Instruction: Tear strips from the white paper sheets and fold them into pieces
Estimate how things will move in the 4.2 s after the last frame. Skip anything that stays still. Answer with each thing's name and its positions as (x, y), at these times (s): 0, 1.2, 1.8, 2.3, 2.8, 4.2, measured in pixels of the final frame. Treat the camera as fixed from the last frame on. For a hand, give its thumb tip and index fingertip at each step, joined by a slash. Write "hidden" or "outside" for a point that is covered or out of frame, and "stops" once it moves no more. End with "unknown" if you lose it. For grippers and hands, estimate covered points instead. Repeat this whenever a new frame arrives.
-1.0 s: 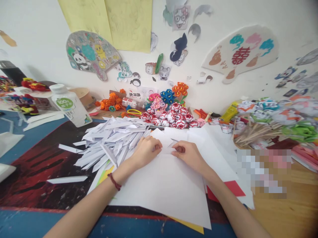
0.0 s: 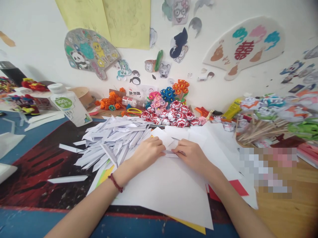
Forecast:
right hand: (175, 150)/(173, 154) (175, 153)/(174, 157) (183, 156)/(175, 154) (174, 153)/(170, 152) (175, 152)/(173, 156) (177, 150)/(176, 155)

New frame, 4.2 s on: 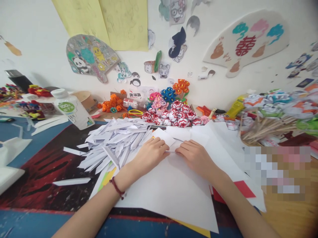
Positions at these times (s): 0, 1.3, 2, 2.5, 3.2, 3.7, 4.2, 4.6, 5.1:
small white paper piece: (172, 151) (172, 144) (173, 142) (171, 139) (169, 148) (170, 140) (178, 138) (178, 135) (178, 139)
left hand: (169, 153)/(166, 154) (131, 119)/(121, 104) (171, 149)/(166, 144) (168, 134)/(168, 134) (165, 135)/(163, 134) (166, 138)/(166, 135) (169, 146)/(178, 137) (169, 145)/(178, 136) (175, 140)/(175, 140)
right hand: (179, 151)/(178, 155) (176, 142)/(177, 141) (178, 134)/(177, 135) (178, 134)/(173, 134) (173, 142)/(175, 145) (173, 141)/(173, 146) (181, 136)/(178, 138) (182, 136)/(175, 135) (182, 135)/(178, 140)

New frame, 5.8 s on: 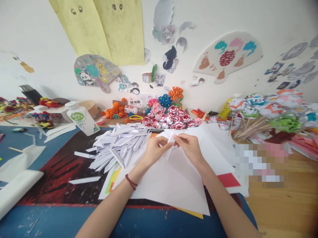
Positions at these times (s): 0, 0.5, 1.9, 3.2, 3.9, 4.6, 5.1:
small white paper piece: (170, 142) (171, 150) (171, 154) (173, 151) (173, 149) (176, 147) (172, 147)
right hand: (175, 137)/(175, 143) (173, 138)/(174, 146) (171, 143)/(174, 149) (175, 139)/(177, 146) (177, 137)/(177, 143) (179, 135)/(179, 139) (172, 141)/(175, 146)

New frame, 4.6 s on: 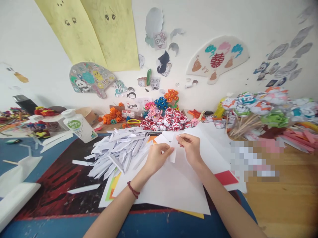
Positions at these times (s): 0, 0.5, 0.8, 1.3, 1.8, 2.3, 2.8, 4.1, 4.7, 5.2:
small white paper piece: (174, 148) (170, 148) (174, 146) (173, 144) (170, 149) (183, 139) (165, 139) (162, 140) (164, 143) (169, 148)
left hand: (172, 147)/(172, 152) (171, 145)/(170, 151) (174, 149)/(172, 155) (170, 146)/(171, 150) (169, 144)/(170, 148) (165, 144)/(168, 150) (159, 136)/(160, 138) (162, 138)/(161, 142) (162, 140)/(161, 141) (163, 140)/(164, 143)
right hand: (176, 136)/(177, 140) (170, 142)/(173, 146) (173, 139)/(176, 144) (173, 137)/(174, 141) (171, 138)/(174, 145) (185, 130)/(185, 132) (172, 139)/(170, 139) (164, 146)/(162, 141) (169, 142)/(163, 140) (167, 143)/(165, 143)

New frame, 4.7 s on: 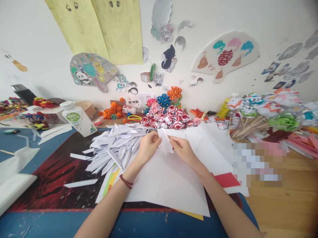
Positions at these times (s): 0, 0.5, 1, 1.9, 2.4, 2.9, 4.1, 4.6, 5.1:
small white paper piece: (165, 141) (170, 147) (167, 150) (168, 150) (167, 150) (169, 150) (171, 150) (169, 136) (173, 132)
left hand: (163, 138)/(163, 139) (165, 139)/(165, 142) (164, 142)/(165, 142) (164, 137)/(163, 140) (165, 138)/(164, 141) (165, 137)/(164, 140) (164, 139)/(164, 143) (161, 133)/(159, 135) (169, 142)/(169, 142)
right hand: (171, 141)/(164, 138) (169, 141)/(167, 142) (166, 143)/(170, 148) (167, 144)/(167, 147) (167, 143)/(166, 146) (167, 145)/(168, 148) (169, 142)/(168, 143) (171, 139)/(169, 139) (172, 137)/(171, 141)

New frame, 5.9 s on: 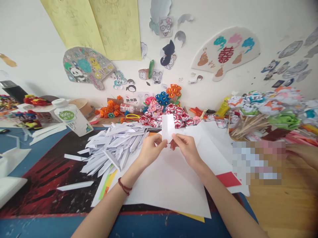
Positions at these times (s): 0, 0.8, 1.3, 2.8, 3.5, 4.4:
left hand: (167, 140)/(167, 146) (163, 142)/(167, 140) (167, 139)/(162, 127) (166, 138)/(165, 141) (167, 141)/(162, 145) (168, 141)/(162, 145)
right hand: (174, 135)/(171, 144) (173, 135)/(172, 146) (171, 137)/(170, 147) (170, 140)/(170, 143) stops

